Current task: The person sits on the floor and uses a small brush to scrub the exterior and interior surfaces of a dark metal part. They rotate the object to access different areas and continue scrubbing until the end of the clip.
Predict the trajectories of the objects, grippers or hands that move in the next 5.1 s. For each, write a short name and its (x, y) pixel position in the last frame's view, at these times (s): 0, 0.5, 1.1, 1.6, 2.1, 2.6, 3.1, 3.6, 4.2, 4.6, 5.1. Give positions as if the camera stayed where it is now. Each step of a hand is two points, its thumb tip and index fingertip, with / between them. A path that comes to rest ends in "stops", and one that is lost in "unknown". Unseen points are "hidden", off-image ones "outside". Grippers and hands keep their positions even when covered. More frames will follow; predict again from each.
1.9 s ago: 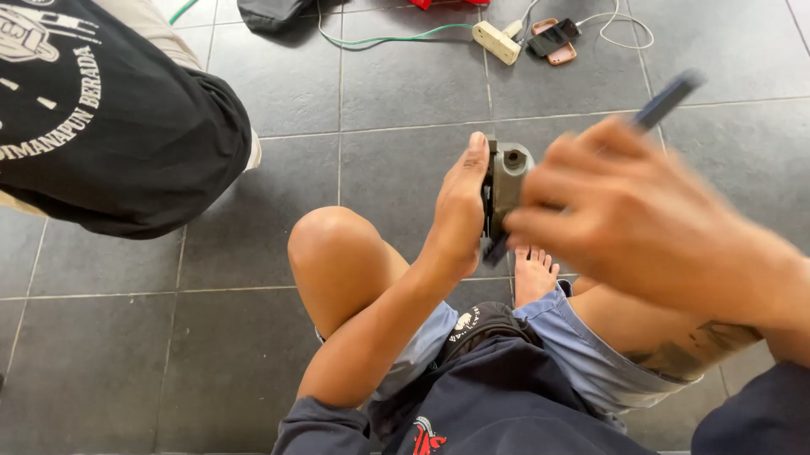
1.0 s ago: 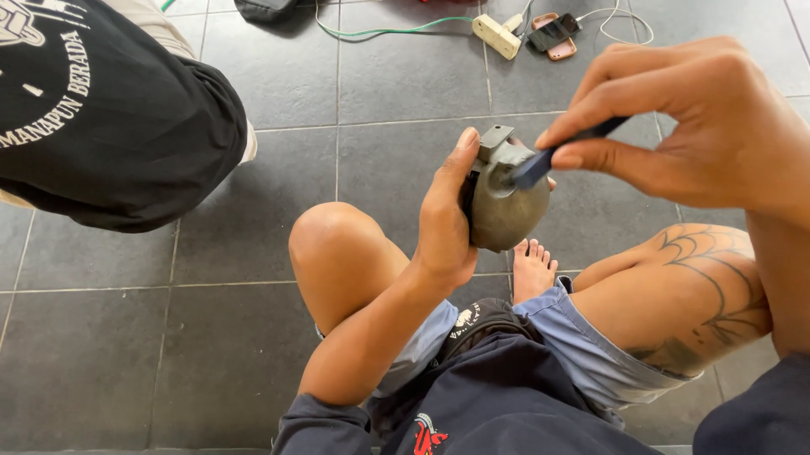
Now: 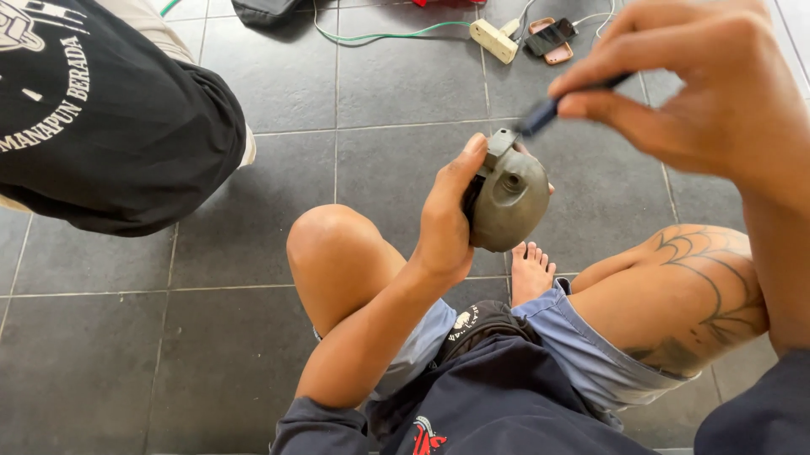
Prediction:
rounded gray metal part: (508, 193) (509, 194) (508, 191) (509, 183) (485, 175) (470, 172) (441, 165) (435, 163) (433, 156) stops
small dark blue brush: (614, 80) (607, 82) (611, 74) (619, 140) (603, 149) (583, 130) (596, 99) (583, 125) (559, 152) (565, 131) (579, 144)
left hand: (478, 140)/(527, 161) (478, 138)/(534, 172) (478, 136)/(528, 158) (482, 131)/(522, 150) (440, 117)/(489, 130) (431, 109)/(486, 141) (397, 120)/(434, 124) (390, 122)/(424, 134) (383, 114)/(443, 121) (382, 118)/(417, 126) (374, 115)/(424, 115)
right hand: (552, 102)/(557, 87) (548, 111)/(547, 98) (556, 98)/(555, 82) (550, 217)/(544, 195) (530, 213)/(532, 196) (512, 197)/(517, 183) (514, 152)/(519, 135) (499, 182)/(502, 166) (486, 208)/(483, 189) (485, 182)/(488, 161) (484, 179)/(492, 168)

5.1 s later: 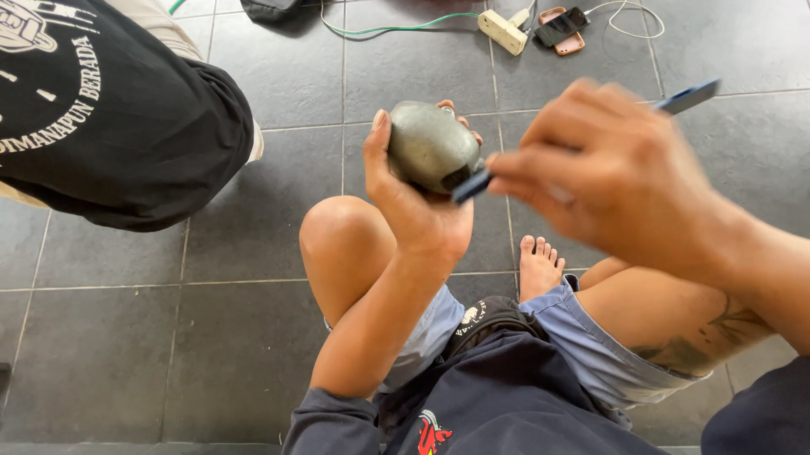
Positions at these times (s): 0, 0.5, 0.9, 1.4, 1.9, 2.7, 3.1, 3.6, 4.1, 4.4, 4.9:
rounded gray metal part: (433, 149) (429, 151) (425, 149) (423, 147) (426, 153) (435, 158) (457, 161) (470, 168) (476, 172) (478, 173) (488, 169)
small dark blue brush: (585, 142) (577, 140) (585, 132) (575, 128) (576, 93) (589, 114) (585, 158) (601, 160) (621, 109) (621, 115) (635, 131)
left hand: (378, 115)/(428, 113) (373, 120)/(425, 114) (371, 121)/(419, 115) (368, 121)/(415, 114) (373, 117)/(424, 119) (387, 123)/(443, 123) (422, 113)/(471, 126) (442, 122)/(476, 144) (446, 124)/(478, 134) (452, 125)/(487, 138) (460, 119)/(501, 134)
right hand: (488, 178)/(497, 167) (498, 163)/(499, 149) (501, 159)/(503, 141) (499, 163)/(495, 147) (506, 155)/(507, 134) (507, 178)/(509, 165) (516, 184)/(526, 159) (516, 203)/(520, 177) (535, 136)/(547, 114) (538, 145)/(550, 125) (548, 181)/(546, 158)

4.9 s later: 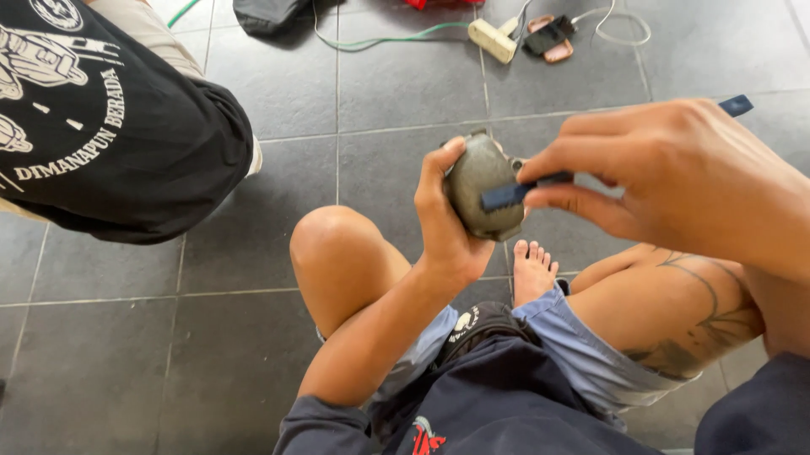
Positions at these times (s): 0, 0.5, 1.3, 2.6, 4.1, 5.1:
rounded gray metal part: (485, 186) (504, 179) (506, 199) (511, 206) stops
small dark blue brush: (615, 153) (625, 140) (632, 142) (639, 191) (618, 214) (621, 180)
left hand: (458, 141)/(496, 154) (483, 133)/(514, 144) (487, 151)/(517, 159) (492, 161)/(531, 178) (491, 165)/(529, 181) (496, 171)/(534, 188)
right hand: (540, 197)/(538, 176) (553, 172)/(547, 153) (555, 165)/(552, 152) (563, 236)/(550, 213) (547, 247)/(540, 228) (562, 218)/(544, 194)

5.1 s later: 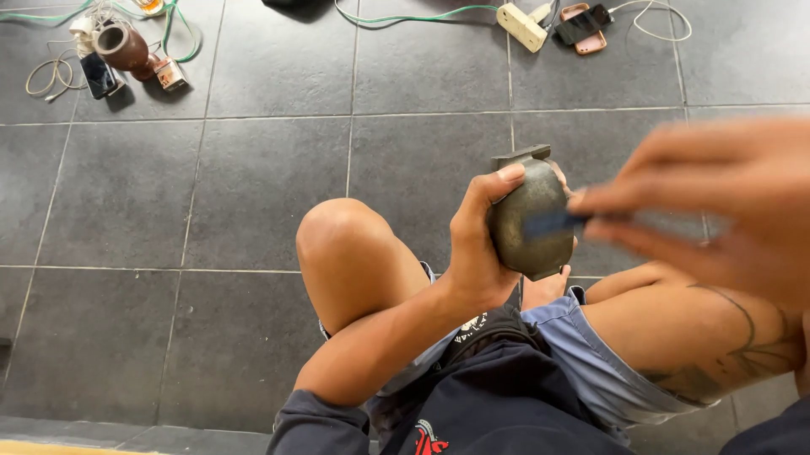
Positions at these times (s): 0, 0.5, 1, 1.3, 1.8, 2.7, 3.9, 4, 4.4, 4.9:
small dark blue brush: (671, 193) (675, 203) (690, 139) (684, 153) (672, 233) (676, 232) (679, 244) (686, 182) (693, 186) (688, 204)
left hand: (515, 170)/(559, 193) (518, 168)/(563, 191) (518, 162)/(564, 187) (519, 166)/(559, 176) (522, 169)/(563, 190) (528, 169)/(575, 193) (527, 177)/(566, 193) (521, 171)/(568, 184) (525, 170)/(564, 190) (526, 175)/(572, 193)
right hand: (589, 233)/(571, 203) (572, 249)/(559, 247) (607, 153)/(605, 128) (603, 172)/(587, 149) (576, 268)/(568, 251) (582, 262)/(575, 249) (588, 290)/(568, 266) (604, 214)/(591, 184) (607, 194)/(595, 178) (599, 225)/(586, 210)

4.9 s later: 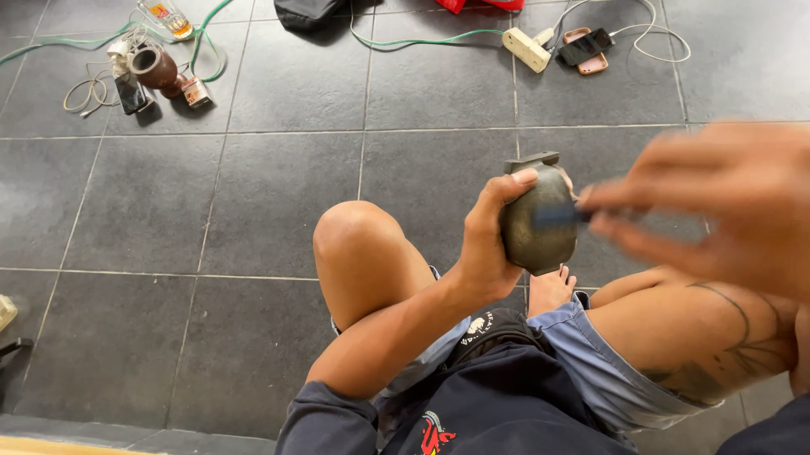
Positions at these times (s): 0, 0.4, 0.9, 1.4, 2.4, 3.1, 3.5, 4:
small dark blue brush: (671, 196) (671, 175) (665, 226) (668, 163) (657, 183) (650, 167) (657, 178) (671, 228)
left hand: (526, 174)/(569, 190) (521, 171)/(560, 184) (525, 171)/(569, 189) (524, 167)/(555, 186) (518, 162)/(570, 182) (512, 152)/(571, 178) (513, 151)/(561, 175) (509, 147)/(566, 183)
right hand: (592, 217)/(580, 203) (606, 181)/(590, 164) (573, 251)/(570, 235) (597, 173)/(583, 160) (591, 189)/(575, 173) (599, 176)/(583, 162) (601, 189)/(581, 178) (593, 270)/(578, 258)

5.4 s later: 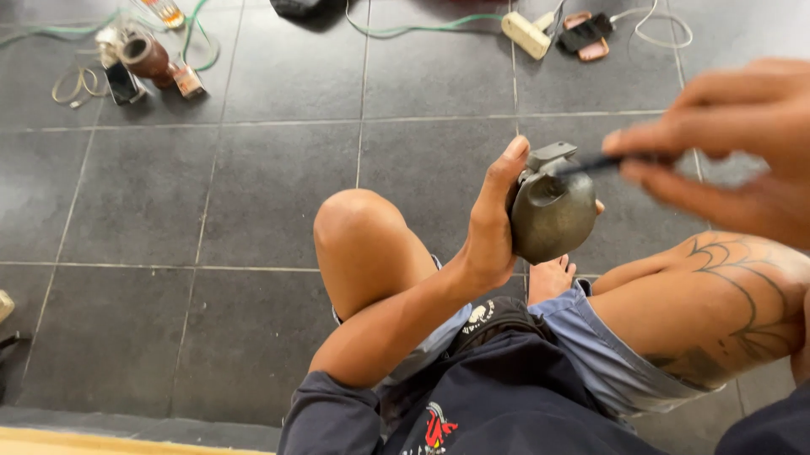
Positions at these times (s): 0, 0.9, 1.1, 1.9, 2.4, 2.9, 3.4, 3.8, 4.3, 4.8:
rounded gray metal part: (553, 206) (556, 208) (555, 207) (546, 204) (534, 199) (533, 193) (536, 197) stops
small dark blue brush: (673, 154) (662, 169) (659, 157) (664, 135) (653, 167) (651, 186) (670, 144) (690, 146) (711, 124) (665, 170)
left hand: (519, 142)/(579, 158) (518, 146)/(585, 173) (516, 141)/(587, 175) (502, 135)/(582, 172) (486, 133)/(553, 171) (484, 126)/(562, 166) (490, 128)/(563, 160) (499, 127)/(563, 168) (498, 125)/(578, 162) (496, 127)/(567, 168)
right hand: (627, 168)/(604, 145) (617, 190)/(591, 173) (610, 178)/(586, 160) (611, 146)/(599, 135) (586, 187)/(564, 173) (558, 231)/(554, 231) (583, 172)/(578, 155) (600, 181)/(581, 174) (605, 151)/(599, 140) (589, 213)/(570, 211)

